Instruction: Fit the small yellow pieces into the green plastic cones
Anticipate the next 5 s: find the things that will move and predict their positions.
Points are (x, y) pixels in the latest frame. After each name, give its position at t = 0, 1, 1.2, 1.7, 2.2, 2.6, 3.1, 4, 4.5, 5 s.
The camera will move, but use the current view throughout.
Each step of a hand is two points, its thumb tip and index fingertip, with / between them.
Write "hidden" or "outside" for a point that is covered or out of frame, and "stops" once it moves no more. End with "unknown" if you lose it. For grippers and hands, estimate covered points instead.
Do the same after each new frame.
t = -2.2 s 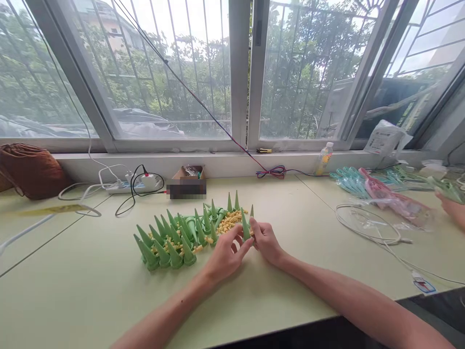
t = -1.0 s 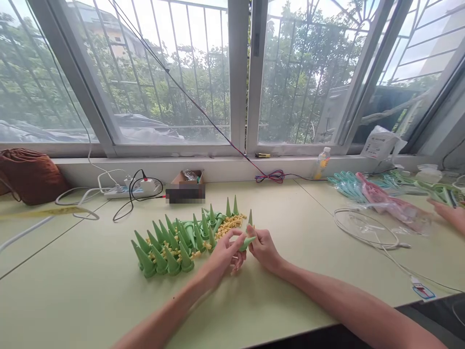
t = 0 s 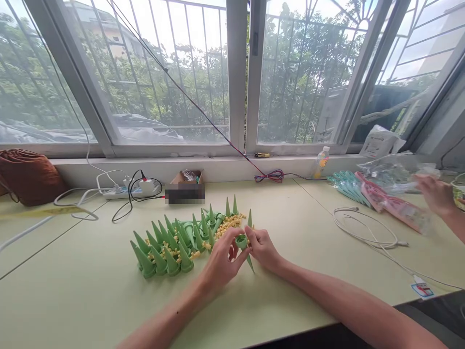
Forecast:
left hand: (249, 248)/(246, 237) (239, 230)/(246, 233) (238, 228)/(248, 232) (239, 231)/(249, 240) (240, 232)/(253, 248) (241, 231)/(244, 236) (242, 232)/(243, 237) (247, 239)/(245, 240) (253, 249)/(248, 242) (256, 250)/(247, 244)

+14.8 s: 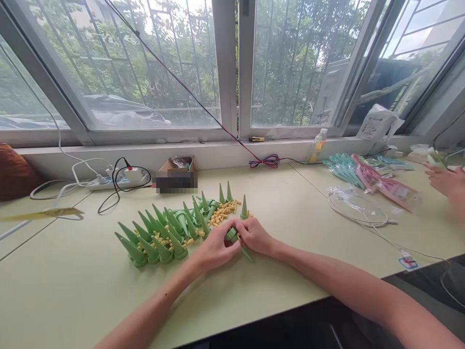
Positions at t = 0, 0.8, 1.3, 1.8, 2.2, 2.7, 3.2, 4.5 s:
green plastic cone: (238, 242) (237, 240) (237, 241) (238, 243) (237, 237) (237, 236) (237, 236) (238, 229)
left hand: (239, 242)/(244, 235) (240, 242)/(245, 234) (240, 243)/(244, 235) (242, 242)/(245, 236) (246, 240)/(245, 233) (243, 240)/(240, 224) (233, 240)/(239, 227) (243, 234)/(241, 245)
right hand: (234, 221)/(246, 236) (234, 220)/(246, 236) (234, 221)/(245, 236) (235, 220)/(248, 235) (237, 219)/(249, 236) (239, 217)/(251, 237) (238, 217)/(250, 239) (244, 215)/(251, 239)

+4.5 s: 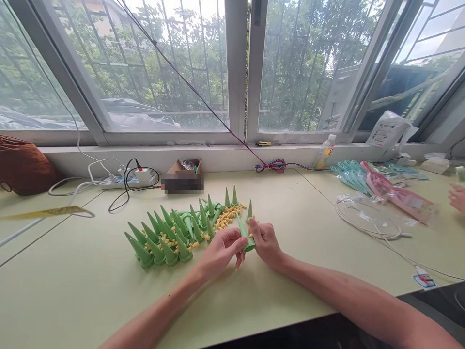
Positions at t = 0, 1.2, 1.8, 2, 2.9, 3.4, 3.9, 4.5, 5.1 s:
green plastic cone: (244, 234) (245, 234) (243, 237) (243, 235) (242, 230) (242, 220) (243, 223) (242, 222) (239, 231)
left hand: (250, 239)/(247, 250) (252, 243)/(248, 247) (247, 237)/(250, 240) (249, 238)/(252, 240) (248, 233)/(249, 238) (244, 230)/(247, 240) (244, 233)/(251, 241) (246, 234)/(249, 241) (241, 236)/(240, 238)
right hand: (251, 220)/(256, 244) (244, 221)/(253, 246) (246, 224)/(253, 249) (245, 225)/(250, 251) (246, 221)/(256, 241) (241, 232)/(256, 243) (242, 237)/(254, 248) (241, 237)/(253, 247) (255, 212)/(261, 229)

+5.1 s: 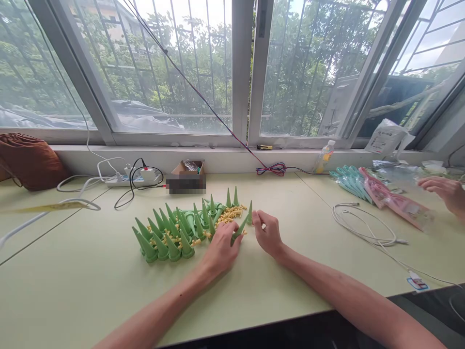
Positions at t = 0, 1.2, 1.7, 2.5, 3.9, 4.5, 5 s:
green plastic cone: (239, 231) (234, 231) (228, 234) (228, 233) (230, 227) (225, 224) (226, 224)
small yellow piece: (245, 233) (241, 228) (236, 232) (235, 233) (241, 229) (238, 219) (237, 221)
left hand: (241, 235)/(240, 237) (253, 253)/(248, 264) (251, 261)/(246, 270) (252, 259)/(248, 270) (237, 228)/(238, 223) (236, 221)/(235, 225) (237, 223)/(236, 225)
right hand: (255, 212)/(260, 229) (247, 220)/(243, 221) (240, 228)/(234, 226) (240, 229)/(226, 221) (242, 231)/(238, 233) (243, 220)/(240, 221) (242, 222)/(237, 224)

